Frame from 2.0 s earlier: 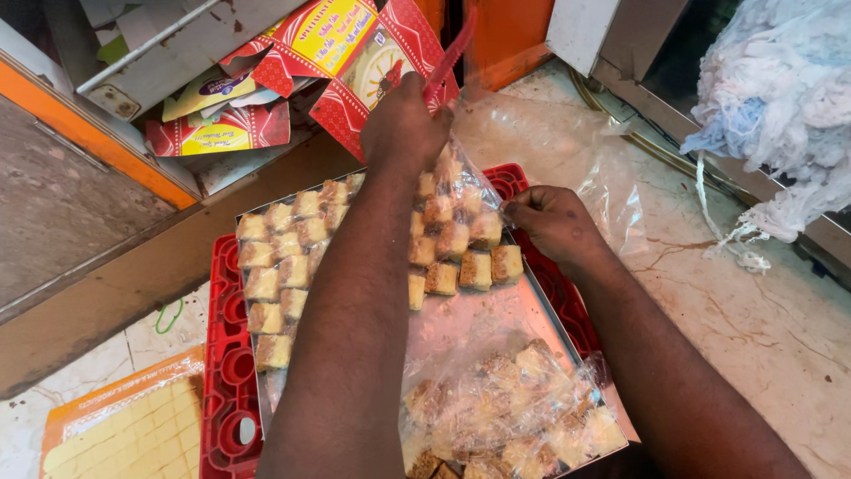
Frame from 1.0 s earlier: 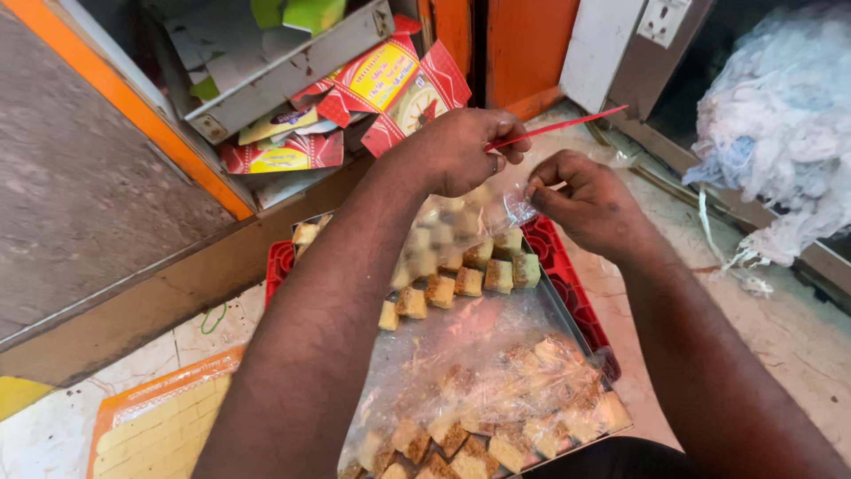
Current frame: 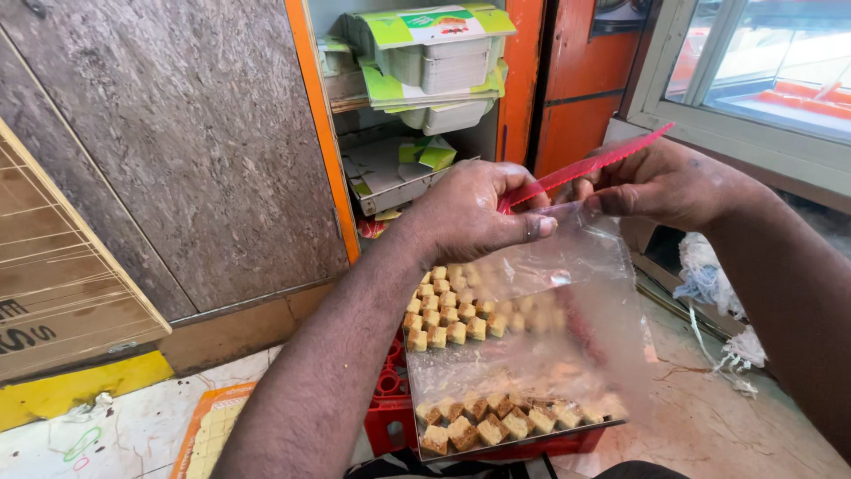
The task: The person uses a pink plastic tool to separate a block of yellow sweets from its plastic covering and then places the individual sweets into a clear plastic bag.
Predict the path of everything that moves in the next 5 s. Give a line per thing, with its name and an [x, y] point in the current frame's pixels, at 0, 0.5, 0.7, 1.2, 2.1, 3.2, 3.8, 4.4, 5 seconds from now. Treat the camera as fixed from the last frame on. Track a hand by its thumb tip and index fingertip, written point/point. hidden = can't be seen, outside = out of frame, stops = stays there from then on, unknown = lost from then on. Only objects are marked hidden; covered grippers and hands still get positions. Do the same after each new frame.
pink plastic knife: [558, 177] [519, 188] [474, 194] [396, 254] [351, 326] [397, 328] [374, 341] [380, 336] [426, 347]
clear plastic sheet: [565, 286] [551, 270] [534, 259] [487, 291] [445, 318] [419, 345] [414, 357] [461, 266] [517, 232]
left hand: [549, 233]/[534, 214] [513, 226]/[494, 224] [467, 230]/[458, 228] [425, 277]/[429, 280] [383, 345]/[386, 332] [397, 348]/[392, 352] [391, 356]/[391, 359] [386, 358]/[369, 336] [426, 372]/[418, 370]
right hand: [598, 202]/[580, 202] [587, 181]/[584, 186] [578, 170]/[578, 175] [521, 184]/[520, 195] [433, 232]/[438, 235] [423, 284]/[418, 274] [414, 313]/[389, 296] [447, 189]/[448, 194] [494, 145]/[505, 145]

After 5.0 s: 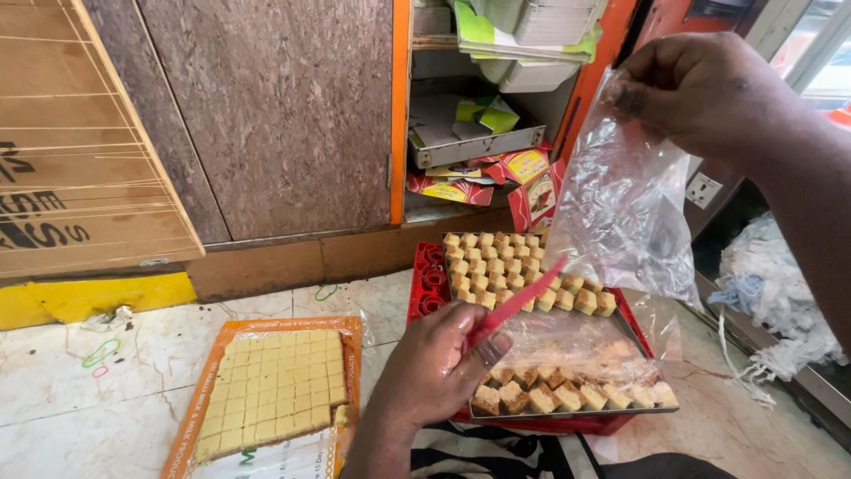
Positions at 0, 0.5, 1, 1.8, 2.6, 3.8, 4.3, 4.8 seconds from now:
pink plastic knife: [503, 313] [515, 355] [497, 347] [503, 353] [491, 354] [512, 306] [498, 288] [372, 383]
clear plastic sheet: [618, 200] [613, 210] [598, 211] [588, 215] [590, 217] [566, 255] [534, 281] [412, 364]
left hand: [507, 340]/[485, 335] [522, 374]/[513, 390] [507, 363]/[499, 382] [507, 377]/[500, 394] [495, 378]/[493, 393] [503, 314]/[500, 313] [491, 304]/[492, 319] [358, 395]/[361, 411]
right hand: [618, 92]/[625, 95] [606, 97]/[610, 101] [606, 103]/[606, 106] [598, 120]/[598, 120] [599, 119]/[599, 124] [559, 160]/[562, 154] [630, 193]/[629, 201] [402, 441]/[380, 424]

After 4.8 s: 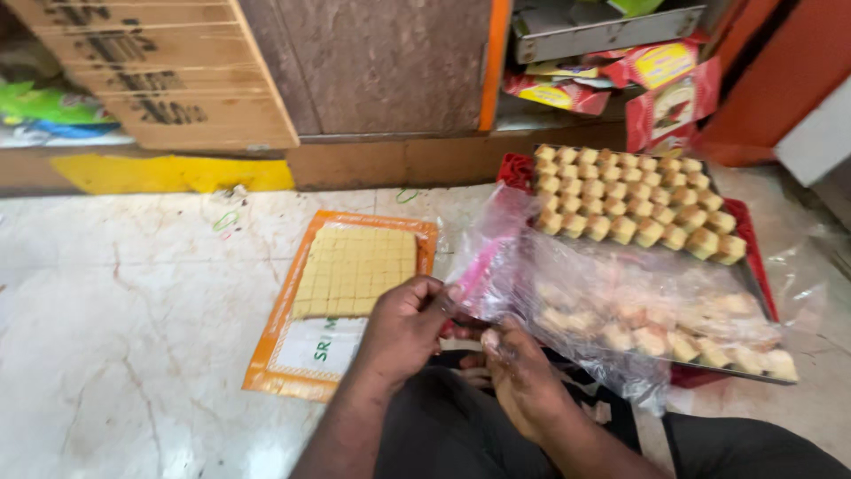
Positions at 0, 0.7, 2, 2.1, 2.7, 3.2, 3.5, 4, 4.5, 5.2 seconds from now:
pink plastic knife: [469, 277] [316, 406] [291, 458] [287, 465] [281, 469] [296, 459] [299, 435] [305, 438] [273, 457] [270, 459]
clear plastic sheet: [512, 266] [318, 380] [323, 387] [322, 388] [314, 392] [309, 391] [313, 385] [308, 384] [309, 384] [299, 391]
left hand: [456, 285]/[456, 301] [320, 420]/[310, 433] outside outside outside outside [301, 453]/[288, 456] [312, 459]/[302, 464] [272, 476]/outside outside
right hand: [493, 335]/[470, 318] [343, 396]/[348, 387] [355, 422]/[334, 404] [356, 421]/[334, 404] [337, 400]/[339, 395] [322, 402]/[326, 392] [328, 411]/[333, 398] [334, 413]/[316, 388] [342, 413]/[322, 383] [321, 417]/[315, 390]

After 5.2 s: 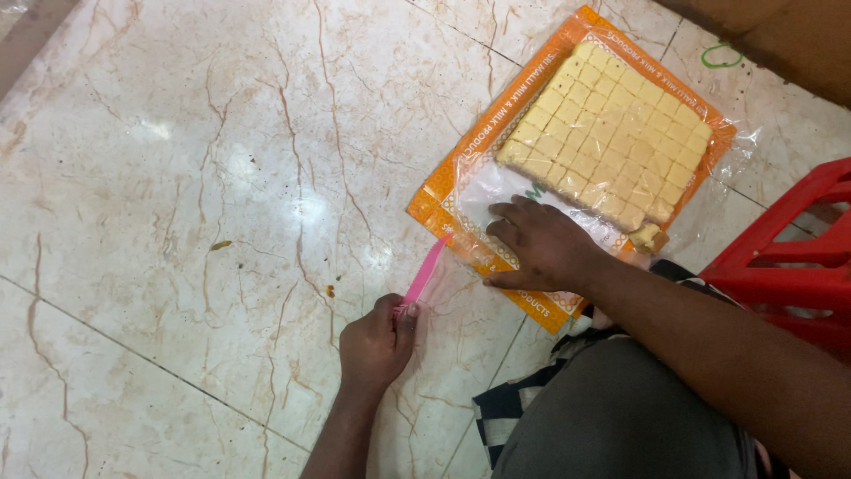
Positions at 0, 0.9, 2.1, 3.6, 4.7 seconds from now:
pink plastic knife: [419, 282] [416, 283] [432, 250] [446, 240] [390, 232]
clear plastic sheet: [479, 226] [479, 223] [485, 216] [490, 205] [482, 188]
left hand: [414, 306]/[401, 302] [409, 306]/[400, 301] [423, 262]/[409, 276] [442, 255]/[424, 264] [385, 248]/[374, 257]
right hand: [494, 272]/[493, 233] [498, 257]/[495, 247] [501, 255]/[501, 235] [490, 246]/[490, 232] [499, 227]/[500, 216]

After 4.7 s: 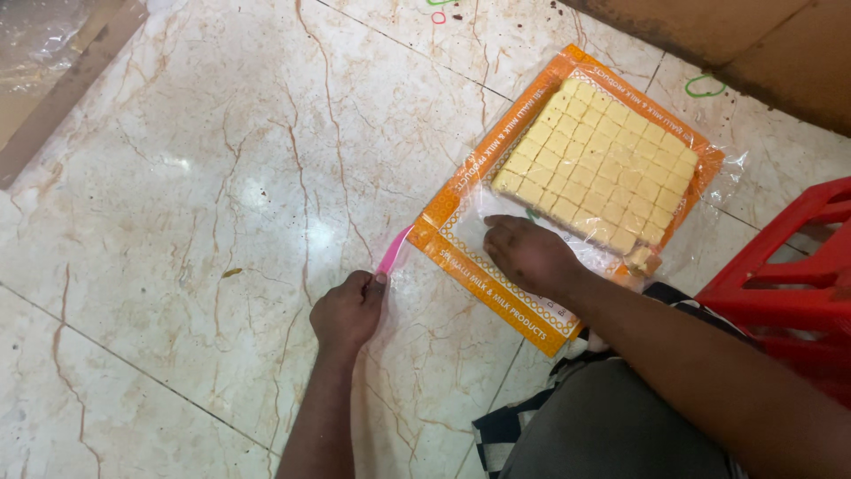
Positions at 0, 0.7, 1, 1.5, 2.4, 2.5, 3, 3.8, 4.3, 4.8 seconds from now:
pink plastic knife: [387, 261] [446, 232] [319, 229] [426, 219] [433, 259] [428, 266] [444, 251] [433, 252] [431, 234] [357, 214]
clear plastic sheet: [472, 216] [483, 226] [480, 223] [477, 227] [475, 242] [475, 246] [478, 245] [477, 236] [473, 240] [478, 223]
left hand: [381, 276]/[372, 284] [431, 244]/[421, 250] [318, 244]/[317, 254] [442, 243]/[427, 234] [433, 275]/[422, 268] [430, 283]/[418, 275] [441, 269]/[426, 271] [426, 263]/[414, 270] [422, 245]/[413, 244] [349, 227]/[350, 238]
right hand: [490, 253]/[490, 242] [492, 273]/[497, 267] [489, 271]/[489, 260] [498, 268]/[496, 247] [494, 278]/[494, 266] [497, 270]/[496, 262] [491, 276]/[493, 268] [474, 279]/[484, 242] [485, 266]/[483, 265] [503, 261]/[508, 259]

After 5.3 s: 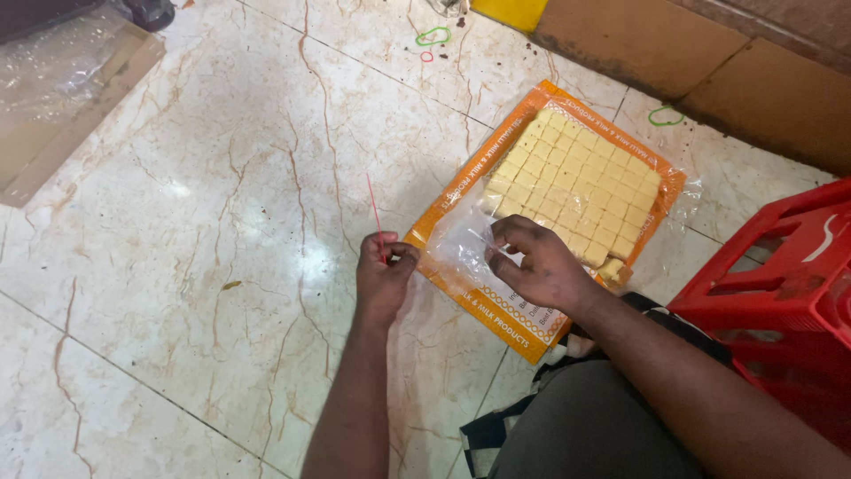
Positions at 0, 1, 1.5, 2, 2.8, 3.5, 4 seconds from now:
pink plastic knife: [379, 226] [338, 229] [377, 229] [390, 231] [345, 221] [325, 243] [478, 309]
clear plastic sheet: [463, 246] [409, 226] [447, 259] [435, 277] [435, 280] [441, 269] [441, 269]
left hand: [417, 254]/[398, 238] [370, 235]/[357, 237] [400, 250]/[373, 231] [383, 248]/[380, 239] [334, 227]/[334, 225] [329, 269]/[322, 248] [494, 323]/[462, 299]
right hand: [494, 257]/[497, 250] [463, 288]/[458, 246] [494, 297]/[492, 290] [456, 322]/[441, 273] [474, 324]/[442, 288] [560, 242]/[585, 242] [563, 242]/[585, 220]

